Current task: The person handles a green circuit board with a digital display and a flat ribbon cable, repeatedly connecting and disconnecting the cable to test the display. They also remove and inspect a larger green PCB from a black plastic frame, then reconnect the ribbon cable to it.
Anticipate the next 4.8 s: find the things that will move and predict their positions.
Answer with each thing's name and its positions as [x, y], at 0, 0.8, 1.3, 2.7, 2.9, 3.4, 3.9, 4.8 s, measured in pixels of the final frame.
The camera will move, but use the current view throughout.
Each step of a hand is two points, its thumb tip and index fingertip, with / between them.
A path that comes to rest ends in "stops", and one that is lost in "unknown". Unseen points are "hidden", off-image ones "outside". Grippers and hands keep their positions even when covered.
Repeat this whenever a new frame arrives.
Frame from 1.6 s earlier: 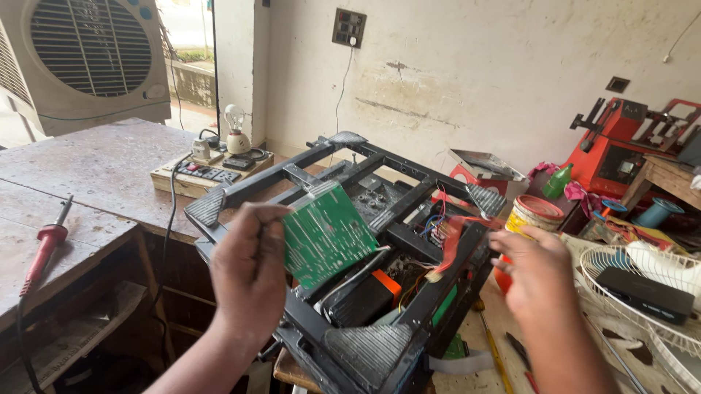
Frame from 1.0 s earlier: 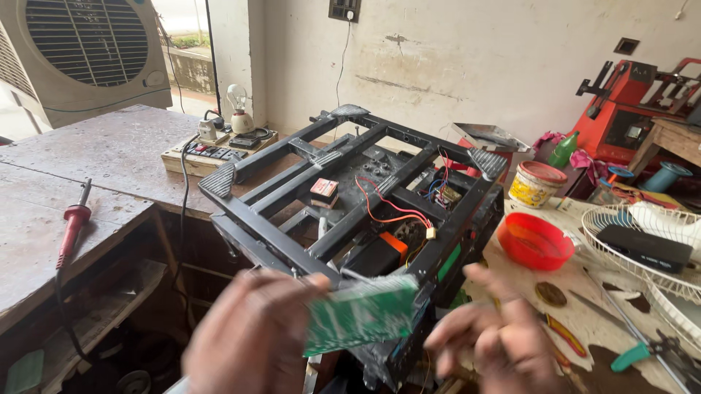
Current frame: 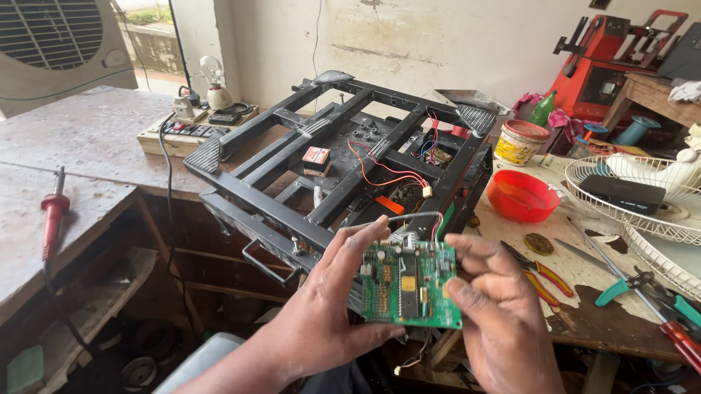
large green circuit board: [410, 285] [393, 212] [401, 189] [390, 197] [390, 198] [390, 199] [396, 198] [405, 207]
left hand: [400, 336]/[384, 218] [392, 261]/[361, 163] [397, 232]/[353, 148] [368, 231]/[351, 155] [368, 232]/[351, 156] [367, 231]/[350, 155] [374, 237]/[358, 155] [400, 270]/[380, 160]
right hand: [457, 287]/[448, 250] [445, 258]/[439, 222] [438, 214]/[451, 182] [411, 241]/[428, 188] [410, 241]/[428, 188] [412, 242]/[427, 188] [418, 236]/[434, 184] [427, 236]/[439, 179]

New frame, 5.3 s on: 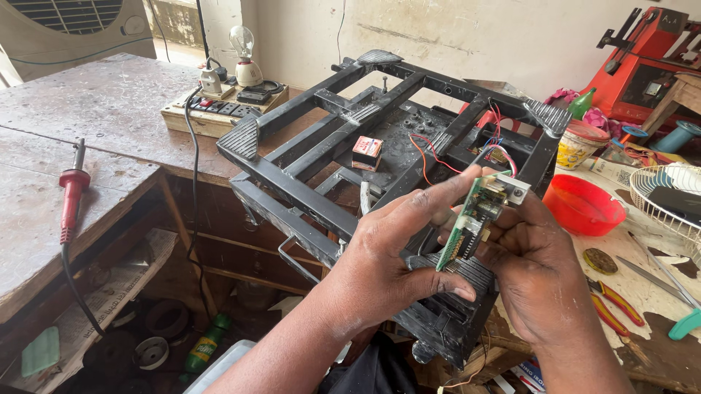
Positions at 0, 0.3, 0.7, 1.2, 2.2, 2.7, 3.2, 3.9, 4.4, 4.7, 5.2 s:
large green circuit board: [473, 221] [472, 225] [456, 237] [486, 239] [367, 198] [386, 219] [388, 220] [405, 220] [429, 202] [435, 190] [424, 190]
left hand: [476, 304]/[470, 168] [484, 316]/[469, 171] [507, 313]/[453, 175] [507, 306]/[512, 160] [286, 199]/[369, 123] [297, 213]/[411, 136] [303, 210]/[416, 143] [318, 200]/[424, 150] [401, 175]/[402, 197] [409, 190]/[403, 161] [401, 189]/[399, 163]
right hand: [476, 248]/[482, 186] [471, 248]/[470, 193] [469, 244]/[471, 185] [488, 246]/[471, 203] [458, 240]/[450, 207] [448, 253]/[441, 219] [453, 251]/[440, 223] [479, 243]/[475, 252] [466, 217]/[493, 198] [470, 204]/[495, 180] [456, 203]/[473, 188]

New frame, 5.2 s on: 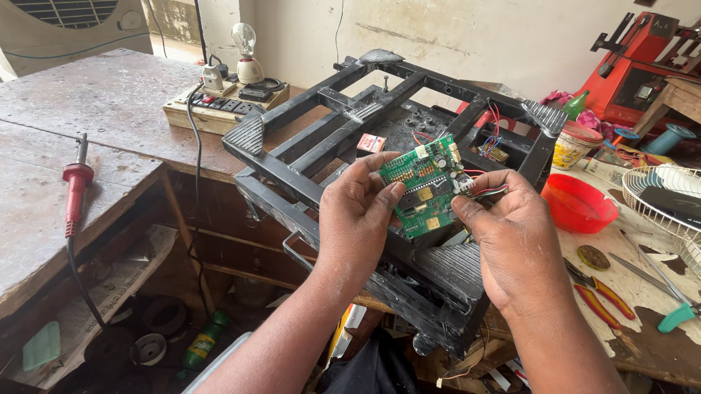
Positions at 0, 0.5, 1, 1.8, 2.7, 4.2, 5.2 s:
large green circuit board: [425, 187] [432, 185] [433, 169] [378, 159] [405, 157] [460, 173] [488, 208]
green display board with ribbon cable: hidden hidden hidden [508, 272] [522, 279] [474, 363] [485, 349]
left hand: [402, 186]/[400, 160] [423, 203]/[408, 141] [390, 191]/[403, 179] [361, 179]/[342, 170] [387, 177]/[377, 163] [447, 215]/[426, 188] [469, 281]/[473, 222]
right hand: [456, 200]/[473, 186] [461, 198]/[476, 182] [468, 190]/[499, 155] [674, 177]/[682, 158] [637, 235]/[644, 243] [476, 208]/[482, 206] [525, 207]/[517, 197]

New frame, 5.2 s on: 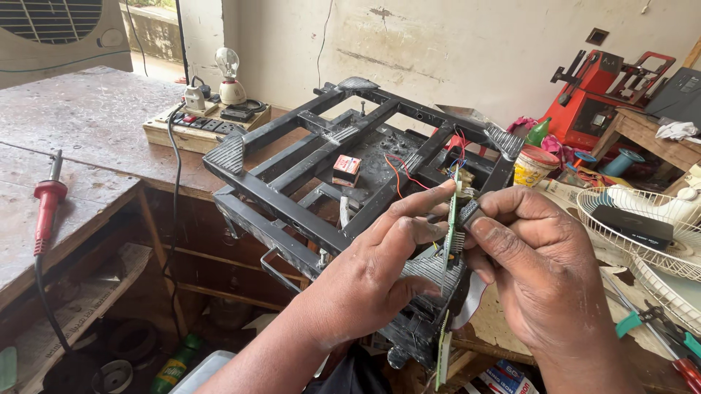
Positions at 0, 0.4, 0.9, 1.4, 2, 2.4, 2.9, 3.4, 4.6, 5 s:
large green circuit board: [453, 224] [445, 229] [355, 201] [326, 190] [368, 220] [392, 228] [397, 267] [407, 272] [407, 276] [427, 280]
green display board with ribbon cable: [444, 350] [437, 363] [439, 358] [559, 352] [511, 323] [471, 298] [477, 293] stops
left hand: [438, 293]/[440, 237] [436, 297]/[429, 241] [333, 215]/[334, 154] [263, 177]/[344, 150] [323, 184]/[398, 198] [369, 193]/[373, 215] [391, 229]/[379, 227] [388, 230]/[381, 224] [397, 221]/[381, 221] [416, 332]/[410, 265]
right hand: [486, 224]/[480, 215] [477, 227]/[472, 219] [536, 204]/[540, 197] [618, 193]/[621, 191] [517, 154]/[503, 160] [456, 208]/[456, 209] [462, 234]/[458, 231] [453, 248]/[445, 240] [471, 251]/[451, 252] [474, 254]/[453, 251]

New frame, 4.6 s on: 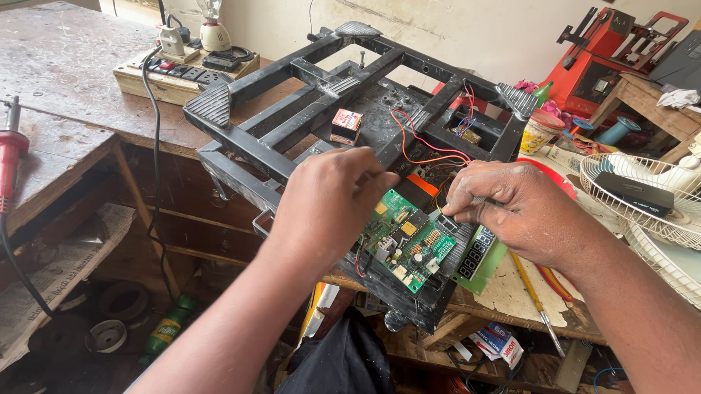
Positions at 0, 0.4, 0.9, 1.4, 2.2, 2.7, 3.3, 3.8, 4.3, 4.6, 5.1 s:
large green circuit board: [407, 241] [429, 245] [424, 245] [430, 244] [431, 242] [431, 242] [428, 242] [431, 241] [424, 244] [413, 245] [405, 242]
left hand: [399, 184]/[381, 183] [416, 296]/[412, 230] [418, 300]/[423, 210] [424, 302]/[427, 214] [422, 297]/[425, 214] [423, 294]/[425, 215] [417, 290]/[422, 213] [420, 290]/[428, 210] [412, 302]/[427, 208] [394, 299]/[414, 214] [390, 298]/[409, 212]
right hand: [473, 216]/[452, 217] [475, 219]/[455, 216] [505, 218]/[463, 211] [500, 218]/[461, 217] [501, 218]/[466, 221] [504, 227]/[468, 224] [495, 228]/[463, 226] [544, 142]/[537, 129] [510, 219]/[471, 195] [511, 186]/[502, 177] [461, 207]/[504, 166]

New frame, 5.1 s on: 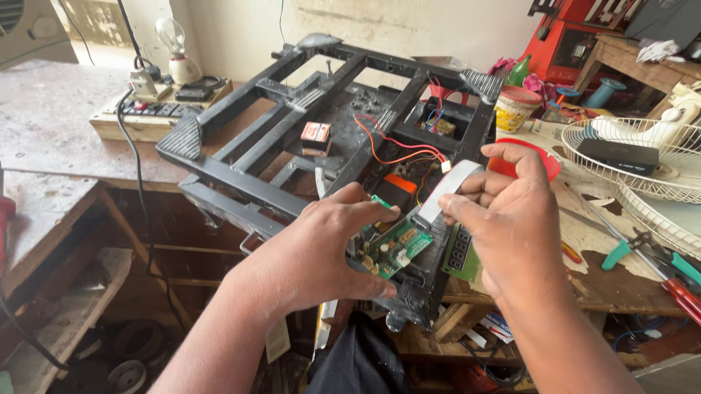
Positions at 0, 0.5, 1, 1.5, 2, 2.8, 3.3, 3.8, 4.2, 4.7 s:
large green circuit board: [393, 241] [395, 240] [396, 242] [398, 241] [405, 241] [405, 243] [407, 243] [408, 243] [411, 243] [416, 242]
green display board with ribbon cable: [461, 253] [461, 263] [462, 268] [463, 262] [463, 258] [466, 246] [474, 258] [474, 285] stops
left hand: [386, 299]/[394, 211] [387, 302]/[396, 215] [388, 303]/[400, 210] [390, 300]/[395, 189] [412, 296]/[391, 206] [415, 295]/[403, 202] [414, 295]/[396, 204] [419, 293]/[399, 201] [421, 293]/[401, 205] [430, 292]/[401, 206]
right hand: [445, 197]/[481, 150] [432, 207]/[441, 159] [424, 218]/[425, 173] [425, 213]/[420, 183] [422, 209]/[411, 193] [426, 193]/[422, 180] [449, 192]/[436, 178] [446, 178]/[453, 176] [439, 170]/[445, 165] [444, 204]/[440, 200]

